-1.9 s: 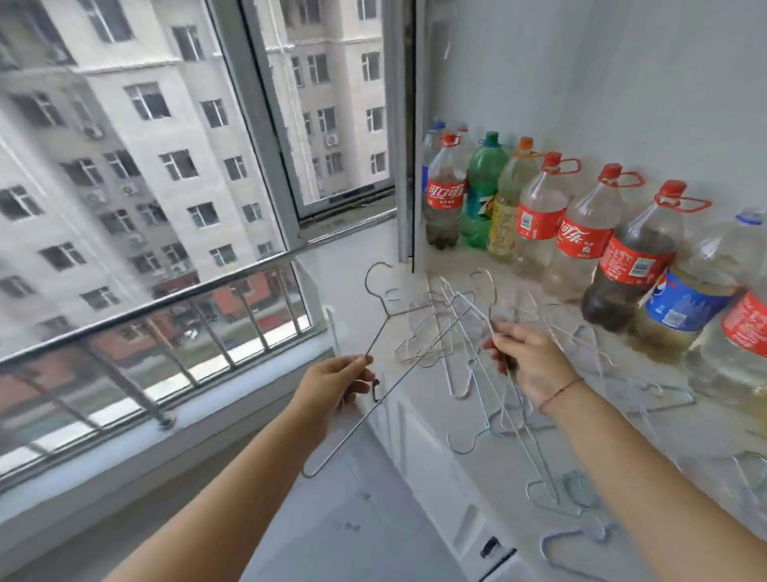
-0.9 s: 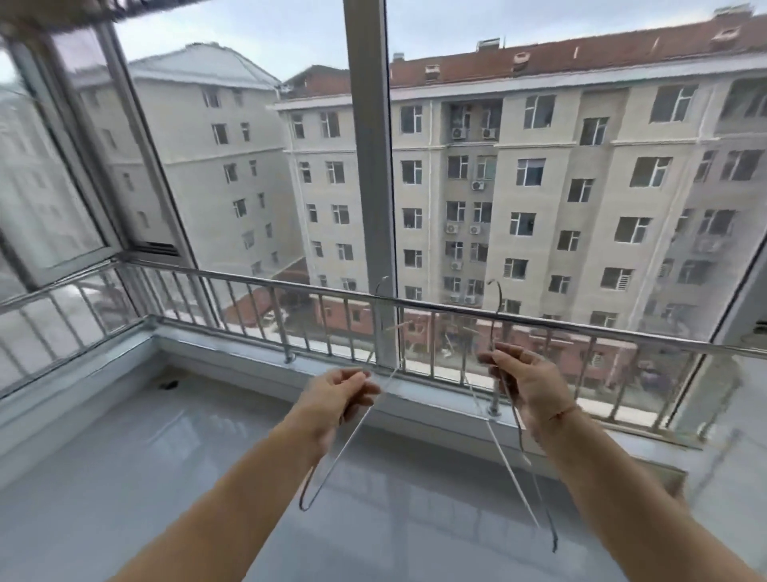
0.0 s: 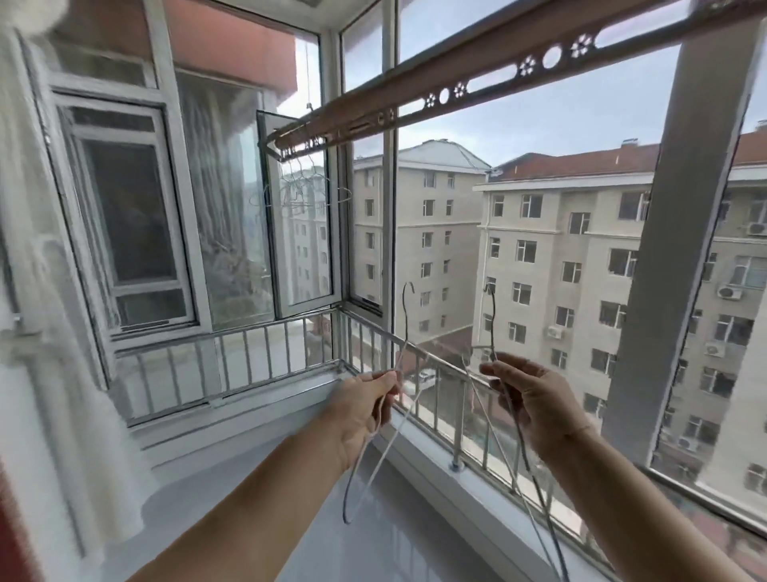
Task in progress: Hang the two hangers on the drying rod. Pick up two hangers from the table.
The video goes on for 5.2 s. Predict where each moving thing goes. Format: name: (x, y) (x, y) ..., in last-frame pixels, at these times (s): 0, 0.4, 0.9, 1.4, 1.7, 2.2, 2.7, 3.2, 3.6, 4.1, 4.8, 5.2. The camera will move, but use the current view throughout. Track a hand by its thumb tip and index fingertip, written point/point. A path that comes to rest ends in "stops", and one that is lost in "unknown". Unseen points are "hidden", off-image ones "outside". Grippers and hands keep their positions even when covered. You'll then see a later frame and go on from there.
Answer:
pale wire hanger: (386, 414) (327, 310) (291, 237) (296, 213) (298, 196) (298, 189) (298, 193) (293, 196) (293, 196) hidden hidden hidden
gray-green wire hanger: (513, 450) (413, 330) (352, 260) (341, 231) (337, 210) (329, 200) (334, 203) (336, 196) (336, 196) hidden hidden hidden
left hand: (395, 380)/(405, 379) (333, 288)/(341, 292) (309, 225)/(314, 230) (310, 201)/(315, 205) (310, 183)/(315, 186) (316, 175)/(320, 178) (319, 182)/(322, 185) (310, 210)/(313, 214) (339, 268)/(342, 273) (391, 349)/(406, 342) (564, 545)/(610, 511) outside
right hand: (490, 367)/(488, 355) (409, 278)/(405, 273) (359, 221)/(358, 216) (348, 198)/(346, 194) (343, 183)/(337, 184) (341, 174)/(336, 176) (345, 174)/(347, 176) (356, 199)/(353, 202) (367, 260)/(373, 259) (406, 362)/(430, 357) outside outside

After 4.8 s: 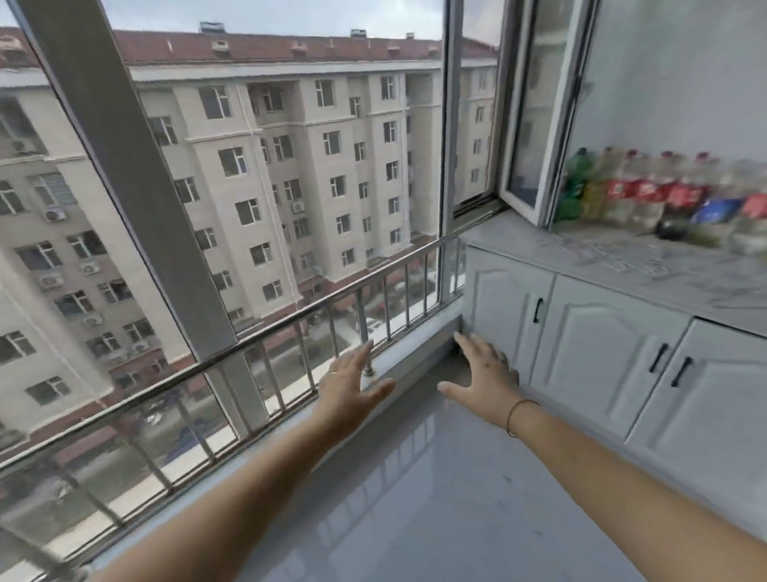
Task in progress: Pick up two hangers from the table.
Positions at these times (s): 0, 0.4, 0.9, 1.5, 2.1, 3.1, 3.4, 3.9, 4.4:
left hand: (394, 376)/(370, 335) (474, 313)/(461, 275) (566, 277)/(556, 250) (661, 262)/(644, 247) (720, 245)/(710, 238) (736, 262)/(717, 260) (711, 262)/(693, 261) (668, 259)/(663, 266) (629, 247)/(625, 251)
right hand: (437, 378)/(454, 327) (510, 325)/(533, 282) (607, 296)/(643, 269) (740, 282)/(763, 268) outside outside outside outside outside

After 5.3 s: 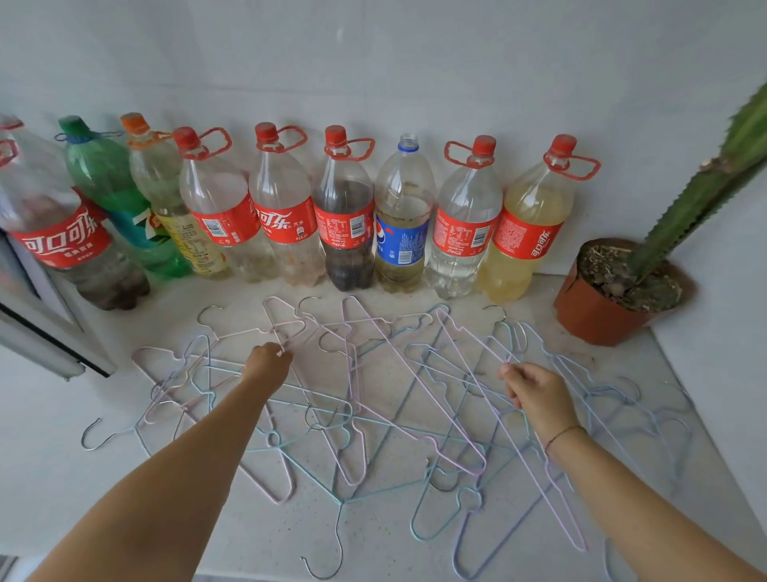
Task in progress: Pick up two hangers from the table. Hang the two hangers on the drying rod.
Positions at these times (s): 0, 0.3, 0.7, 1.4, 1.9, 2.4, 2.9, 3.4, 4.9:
light pink wire hanger: (258, 366) (260, 368) (269, 367) (319, 399) outside hidden hidden hidden hidden
lilac-pink wire hanger: (509, 408) (502, 411) (500, 413) (496, 432) (453, 500) outside hidden hidden hidden
left hand: (287, 352)/(282, 359) (295, 358)/(287, 359) (298, 354)/(300, 362) (322, 381)/(332, 379) outside/(261, 565) unknown
right hand: (503, 365)/(496, 383) (497, 366)/(492, 386) (498, 374)/(489, 389) (489, 374)/(475, 384) (427, 445)/(406, 449) outside unknown

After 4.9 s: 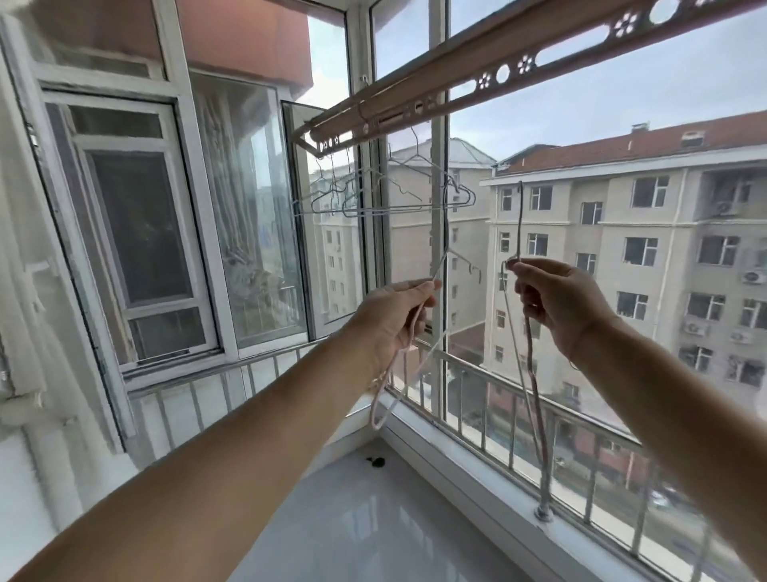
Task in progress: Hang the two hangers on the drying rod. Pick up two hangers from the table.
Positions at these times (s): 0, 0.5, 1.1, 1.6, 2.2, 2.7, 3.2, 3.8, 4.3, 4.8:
light pink wire hanger: (422, 330) (416, 263) (429, 204) (442, 198) (454, 195) (447, 193) (439, 185) hidden hidden hidden
lilac-pink wire hanger: (525, 354) (481, 260) (484, 198) (515, 194) (512, 199) (510, 200) (527, 170) (527, 170) hidden hidden
left hand: (432, 289)/(443, 288) (419, 220)/(429, 219) (431, 171)/(439, 172) (440, 169)/(446, 167) (451, 166)/(456, 165) (435, 174)/(446, 180) (441, 262)/(449, 265) (551, 412)/(561, 411) outside unknown
right hand: (515, 266)/(504, 260) (476, 192)/(470, 191) (480, 137)/(470, 142) (502, 141)/(507, 149) (503, 144)/(507, 152) (500, 144)/(494, 155) (513, 223)/(508, 227) (628, 438)/(684, 438) outside unknown

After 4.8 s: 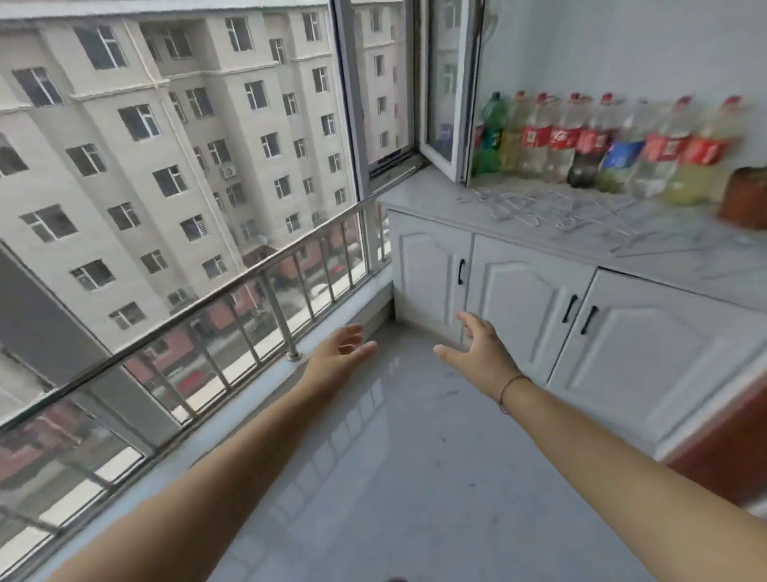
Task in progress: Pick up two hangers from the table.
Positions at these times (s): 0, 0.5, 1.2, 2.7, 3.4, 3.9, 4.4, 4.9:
light blue wire hanger: hidden hidden hidden (514, 199) (515, 187) (466, 186) (453, 196) (463, 193)
white wire hanger: hidden hidden hidden (503, 174) (503, 174) (497, 192) (495, 196) (507, 190)
left hand: (374, 344)/(365, 328) (471, 238)/(467, 233) (556, 200)/(553, 198) (499, 199)/(497, 203) (521, 181)/(523, 182) (469, 177)/(472, 177) (455, 185)/(456, 188) (457, 183)/(460, 182)
right hand: (436, 343)/(454, 308) (534, 258)/(553, 241) (615, 212)/(626, 205) (529, 211)/(527, 213) (527, 190)/(521, 190) (495, 201)/(492, 204) (489, 205)/(486, 208) (507, 181)/(506, 181)

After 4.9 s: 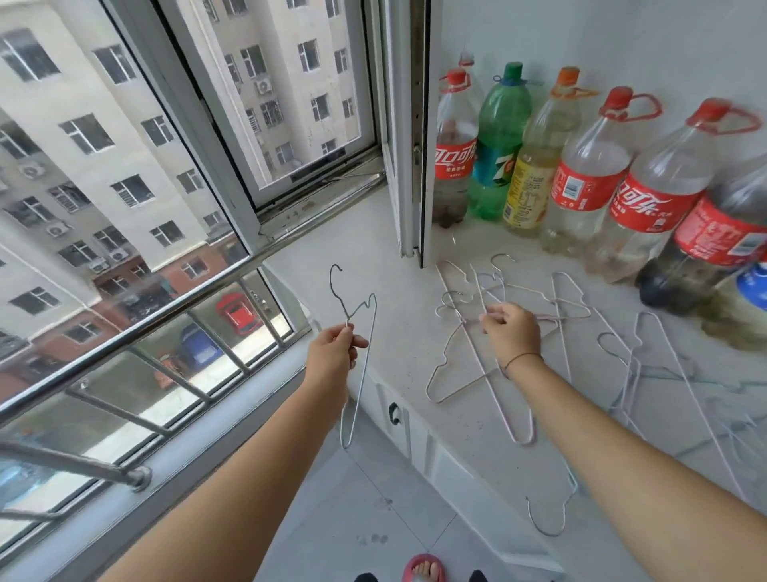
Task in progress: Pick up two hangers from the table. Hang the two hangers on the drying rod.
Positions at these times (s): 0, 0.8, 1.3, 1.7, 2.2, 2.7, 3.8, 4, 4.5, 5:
light blue wire hanger: (356, 360) outside hidden hidden hidden hidden hidden hidden hidden hidden
white wire hanger: (473, 348) (348, 433) hidden hidden hidden hidden hidden hidden hidden hidden
left hand: (348, 330)/(356, 328) outside unknown
right hand: (483, 316)/(485, 310) (323, 437)/(307, 431) unknown

